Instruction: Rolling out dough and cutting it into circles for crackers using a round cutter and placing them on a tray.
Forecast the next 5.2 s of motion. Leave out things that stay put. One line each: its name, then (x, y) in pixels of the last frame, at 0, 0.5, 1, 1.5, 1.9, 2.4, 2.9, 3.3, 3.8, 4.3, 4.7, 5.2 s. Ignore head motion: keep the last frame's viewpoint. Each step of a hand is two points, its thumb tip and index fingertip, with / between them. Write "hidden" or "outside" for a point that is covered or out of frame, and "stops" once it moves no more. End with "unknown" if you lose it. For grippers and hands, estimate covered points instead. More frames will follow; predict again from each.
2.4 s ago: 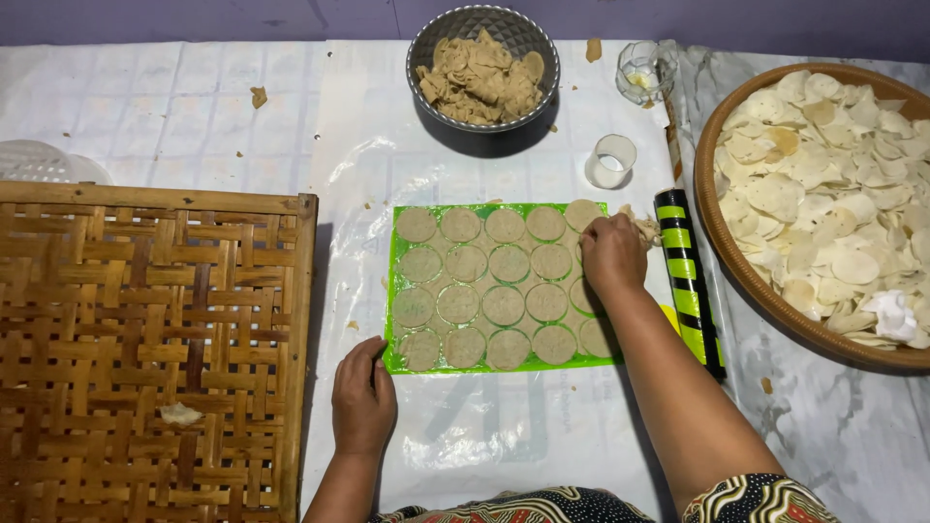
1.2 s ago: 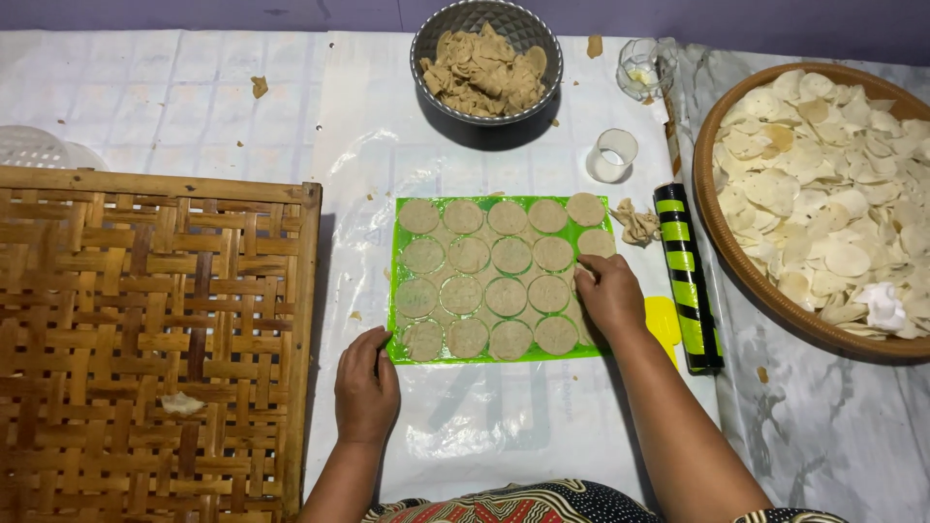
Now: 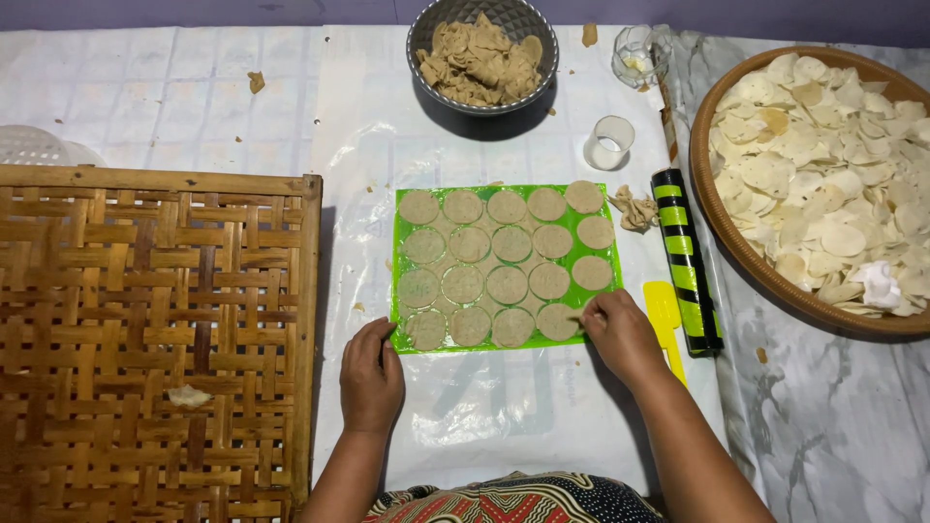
bunch of dough scraps: (575, 315) (551, 314) (537, 309) (532, 287) (525, 270) (527, 262) (550, 242) (531, 226) (571, 199) hidden hidden hidden
right hand: (586, 318)/(592, 314) (551, 312)/(551, 309) (530, 311)/(544, 304) (540, 284)/(550, 283) (523, 275)/(526, 271) (526, 270)/(529, 263) (561, 228)/(557, 232) (523, 235)/(535, 223) (572, 195)/(581, 191) (599, 202)/(602, 179) (480, 214)/(476, 201) (486, 218)/(488, 209)

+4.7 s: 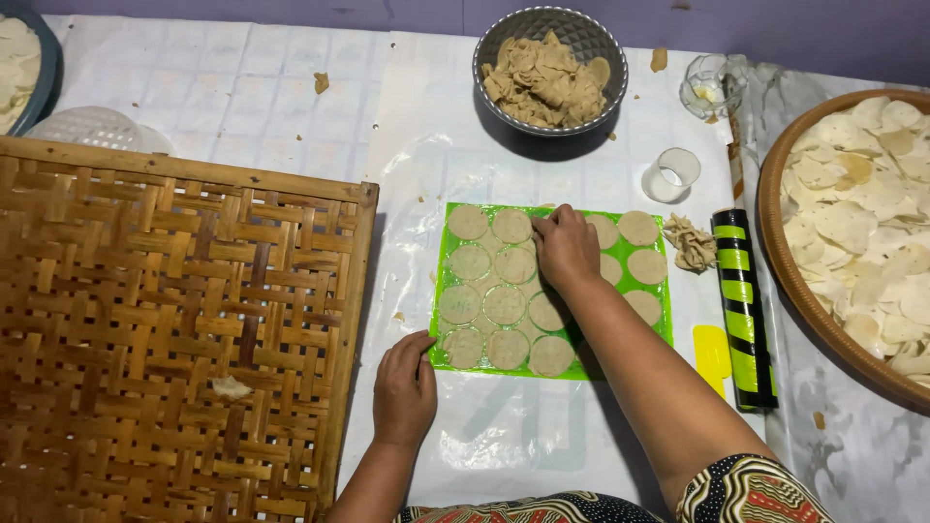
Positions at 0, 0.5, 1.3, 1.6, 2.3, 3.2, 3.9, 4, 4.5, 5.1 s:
bunch of dough scraps: hidden hidden (542, 267) (521, 259) (500, 258) (561, 256) (543, 280) (545, 291) (535, 282) (538, 328)
right hand: (533, 234)/(530, 220) (539, 238)/(541, 230) (554, 253)/(555, 254) (514, 255)/(520, 250) (500, 252)/(504, 253) (556, 257)/(567, 260) (536, 288)/(550, 283) (540, 291)/(550, 288) (533, 287)/(549, 285) (544, 336)/(544, 315)

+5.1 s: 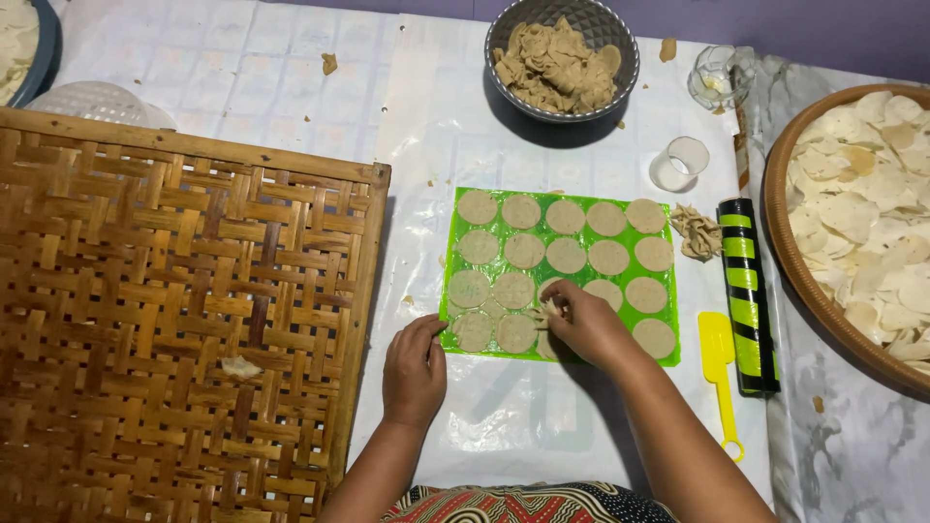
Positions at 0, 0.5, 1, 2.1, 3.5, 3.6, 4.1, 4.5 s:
yellow plastic spatula: (719, 376) (719, 376) (719, 376) hidden (782, 439) (784, 441) (783, 439) (768, 438)
bunch of dough scraps: (543, 312) (515, 322) hidden (677, 217) hidden hidden hidden hidden
right hand: (550, 321)/(550, 299) (514, 320)/(526, 321) (499, 304)/(502, 301) (695, 212)/(704, 212) (680, 411)/(698, 376) stops

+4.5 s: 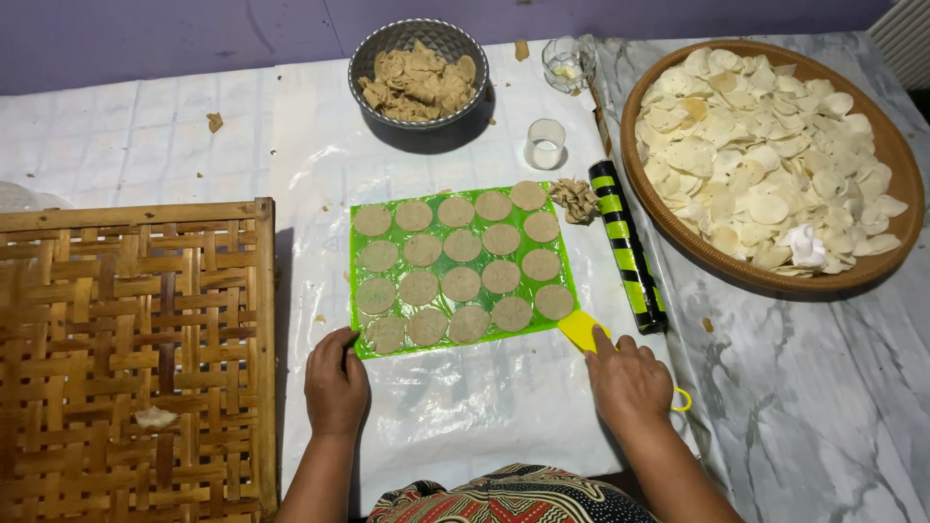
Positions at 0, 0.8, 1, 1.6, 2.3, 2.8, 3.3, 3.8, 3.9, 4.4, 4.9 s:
yellow plastic spatula: (602, 347) (515, 335) (470, 331) (473, 335) (570, 321) (585, 303) (579, 296) (472, 320) (457, 323) (473, 328) (534, 313)
round dough disc: (554, 301) (470, 317) (426, 316) (256, 230) (244, 223) stops
round dough disc: (541, 264) (541, 264) (541, 264) (541, 264) (541, 264) (541, 264) (542, 264) (433, 305) (416, 303) (249, 264) (246, 266)
left hand: (350, 352)/(352, 333) (434, 305)/(474, 323) (419, 312)/(420, 308) (234, 227)/(235, 222) (227, 213)/(212, 205) (373, 279)/(364, 253) (456, 327)/(457, 312) (429, 297)/(440, 297) (413, 299)/(415, 296) (244, 262)/(235, 258) (239, 264)/(207, 253)
right hand: (589, 360)/(599, 329) (515, 352)/(511, 310) (475, 351)/(467, 310) (476, 347)/(477, 311) (572, 333)/(584, 306) (575, 315)/(586, 294) (567, 303)/(581, 282) (472, 340)/(468, 302) (460, 344)/(461, 307) (472, 343)/(476, 310) (532, 327)/(541, 298)

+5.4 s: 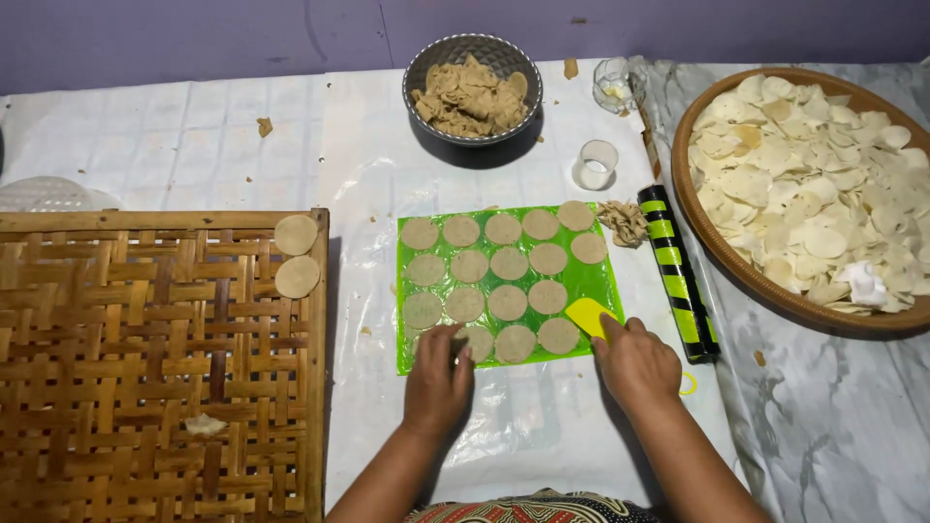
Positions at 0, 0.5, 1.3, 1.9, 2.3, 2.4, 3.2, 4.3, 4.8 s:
yellow plastic spatula: (609, 330) (599, 326) (528, 349) (550, 349) (559, 349) (563, 350) (620, 367) (546, 357) (547, 358)
round dough disc: (548, 296) (548, 296) (449, 317) (258, 258) (260, 255) (262, 254) (260, 261) stops
round dough disc: (558, 336) (558, 336) (558, 336) (558, 336) (558, 336) (558, 336) (558, 336) (360, 323) (259, 301)
left hand: (463, 348)/(454, 322) (470, 363)/(471, 343) (440, 314)/(441, 314) (246, 254)/(237, 252) (248, 254)/(242, 250) (245, 253)/(240, 249) (443, 330)/(431, 299) (354, 324)/(350, 314) (251, 295)/(242, 293)
right hand: (596, 344)/(607, 318) (585, 342)/(593, 317) (521, 366)/(522, 331) (542, 363)/(548, 332) (549, 364)/(555, 332) (554, 365)/(560, 334) (609, 383)/(612, 353) (537, 374)/(539, 339) (538, 374)/(542, 340)

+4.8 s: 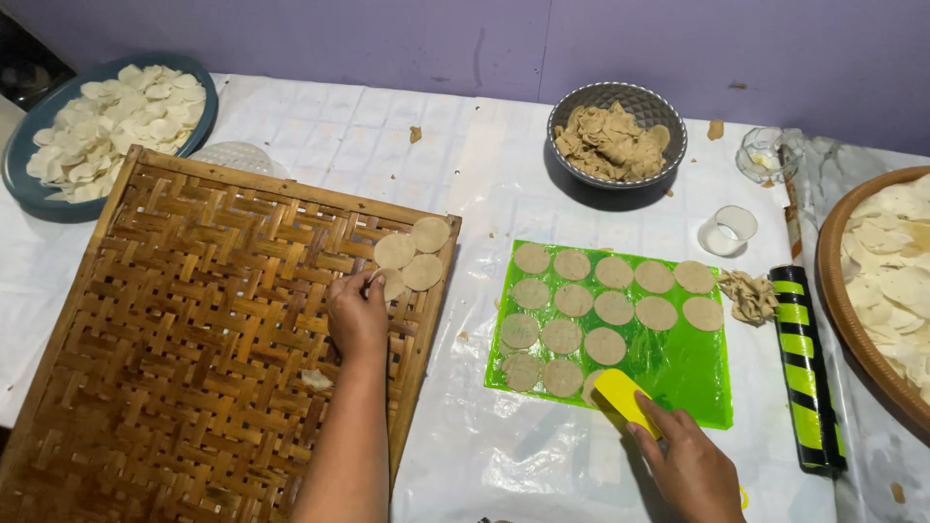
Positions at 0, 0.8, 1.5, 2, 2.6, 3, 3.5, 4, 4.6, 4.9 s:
yellow plastic spatula: (645, 417) (671, 396) (635, 395) (625, 399) (630, 400) (691, 390) (697, 361) (600, 385) (603, 380) (618, 383)
round dough disc: (604, 346) (604, 346) (570, 358) (400, 244) (394, 218) stops
round dough disc: (655, 312) (655, 312) (655, 312) (655, 312) (655, 312) (655, 312) (656, 317) (545, 354) (350, 264) (347, 257)
left hand: (382, 278)/(374, 274) (490, 319)/(475, 291) (562, 352)/(575, 361) (400, 247)/(398, 242) (380, 211)/(373, 208) (418, 235)/(399, 215) (536, 338)/(533, 316) (545, 342)/(550, 345) (350, 260)/(343, 254) (344, 254)/(336, 250)
right hand: (632, 431)/(642, 397) (654, 409)/(664, 383) (619, 412)/(622, 374) (613, 412)/(620, 380) (617, 412)/(627, 382) (675, 395)/(690, 373) (679, 362)/(695, 342) (586, 402)/(588, 365) (587, 391)/(594, 358) (605, 394)/(613, 363)

